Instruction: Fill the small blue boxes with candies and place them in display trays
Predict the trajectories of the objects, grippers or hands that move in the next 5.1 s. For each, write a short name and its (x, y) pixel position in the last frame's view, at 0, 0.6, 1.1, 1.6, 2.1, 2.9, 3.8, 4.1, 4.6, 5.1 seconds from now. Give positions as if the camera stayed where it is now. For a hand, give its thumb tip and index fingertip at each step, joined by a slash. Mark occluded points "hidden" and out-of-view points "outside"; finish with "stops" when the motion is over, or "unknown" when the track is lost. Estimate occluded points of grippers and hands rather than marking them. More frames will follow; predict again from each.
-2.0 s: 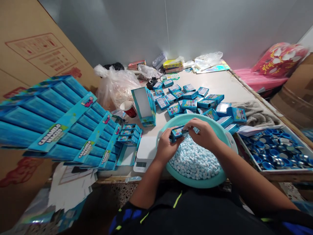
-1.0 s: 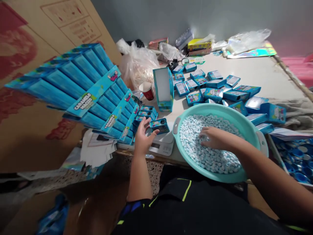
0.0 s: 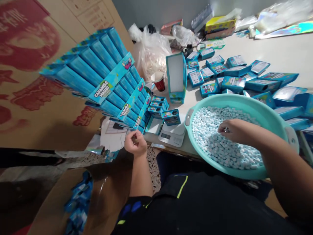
small blue candy box: (172, 117) (170, 113) (192, 111) (175, 110) (175, 113) stops
left hand: (138, 132)/(137, 131) (174, 117)/(165, 106) (186, 115)/(195, 102) (179, 113)/(170, 104) (158, 112)/(148, 103) (152, 110)/(147, 106) (208, 130)/(210, 123) (208, 133)/(208, 137) (215, 131)/(222, 131) (176, 112)/(179, 109)
right hand: (221, 133)/(219, 136) (214, 142)/(214, 139) (220, 138)/(217, 138) (221, 138)/(217, 138) (220, 140)/(217, 139) (222, 139)/(218, 138) (228, 132)/(221, 135) stops

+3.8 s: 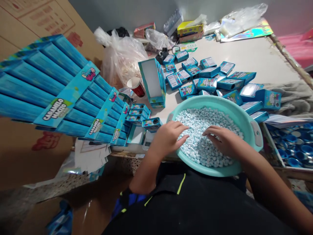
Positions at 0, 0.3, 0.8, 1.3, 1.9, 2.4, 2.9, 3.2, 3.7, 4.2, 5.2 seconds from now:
small blue candy box: (152, 125) (152, 125) (152, 125) (152, 125) (152, 125) (152, 125) (152, 125) (154, 126) (152, 126) (155, 124) (134, 130)
left hand: (188, 137)/(189, 130) (190, 138)/(191, 141) (194, 138)/(200, 136) (156, 122)/(158, 119) (199, 145)/(205, 143) (196, 144)/(203, 141) (169, 125)/(170, 121) (152, 121)/(149, 114) (128, 123)/(123, 116) (165, 124)/(157, 113) (141, 127)/(139, 126)

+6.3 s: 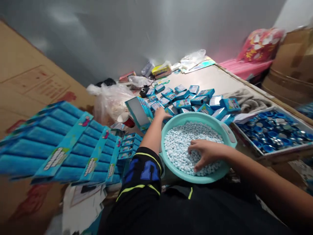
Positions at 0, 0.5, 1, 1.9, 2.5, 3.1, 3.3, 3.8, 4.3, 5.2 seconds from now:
small blue candy box: (170, 112) (172, 125) (175, 130) (172, 126) (175, 130) (179, 133) (183, 135) (183, 137) (183, 138) (177, 130)
handful of pale blue candies: hidden hidden hidden hidden (190, 131) (196, 120) (193, 119) (189, 126) (186, 128) hidden
left hand: (173, 118)/(164, 110) (178, 125)/(168, 121) (182, 134)/(172, 128) (175, 127)/(163, 120) (175, 135)/(165, 131) (185, 138)/(180, 129) (186, 141)/(185, 131) (188, 142)/(186, 131) (187, 142)/(184, 130) (184, 134)/(175, 128)
right hand: (194, 172)/(189, 156) (196, 151)/(194, 150) (186, 158)/(184, 143) unknown

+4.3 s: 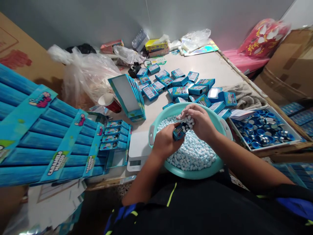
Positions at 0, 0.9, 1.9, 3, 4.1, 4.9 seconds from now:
small blue candy box: (179, 132) (174, 122) (171, 109) (170, 128) (174, 131) (185, 133)
left hand: (183, 135)/(180, 123) (182, 128)/(171, 120) (173, 104)/(167, 102) (177, 127)/(167, 124) (177, 128)/(167, 121) (175, 132)/(172, 129)
right hand: (187, 111)/(186, 113) (196, 108)/(184, 115) (179, 138)/(181, 130) (186, 164)/(181, 138) (182, 152)/(180, 142) (171, 200)/(166, 190)

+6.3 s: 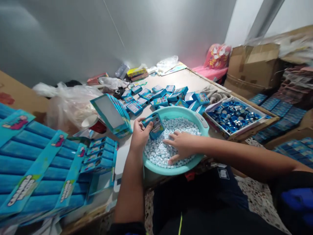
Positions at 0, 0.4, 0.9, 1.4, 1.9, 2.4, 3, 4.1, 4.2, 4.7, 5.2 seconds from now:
handful of pale blue candies: hidden hidden (171, 145) (169, 117) (160, 113) (161, 115) (160, 115) (157, 118) (158, 119) hidden hidden
left hand: (154, 120)/(146, 117) (160, 129)/(153, 119) (161, 130)/(156, 123) unknown
right hand: (169, 164)/(164, 142) (170, 166)/(168, 146) (171, 155)/(168, 148) (160, 119)/(163, 119) (153, 101)/(157, 104) (155, 103)/(158, 106) (155, 104)/(158, 108) (150, 103)/(154, 113) (149, 103)/(151, 113) (150, 106)/(148, 114) (153, 113)/(147, 113)

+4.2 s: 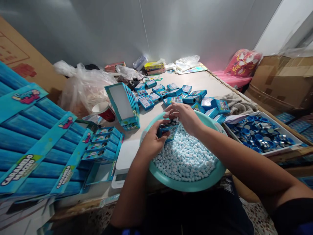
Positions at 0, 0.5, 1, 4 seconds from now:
right hand: (169, 100)/(167, 112) (169, 104)/(164, 111) (169, 112)/(162, 110) (169, 122)/(169, 118)

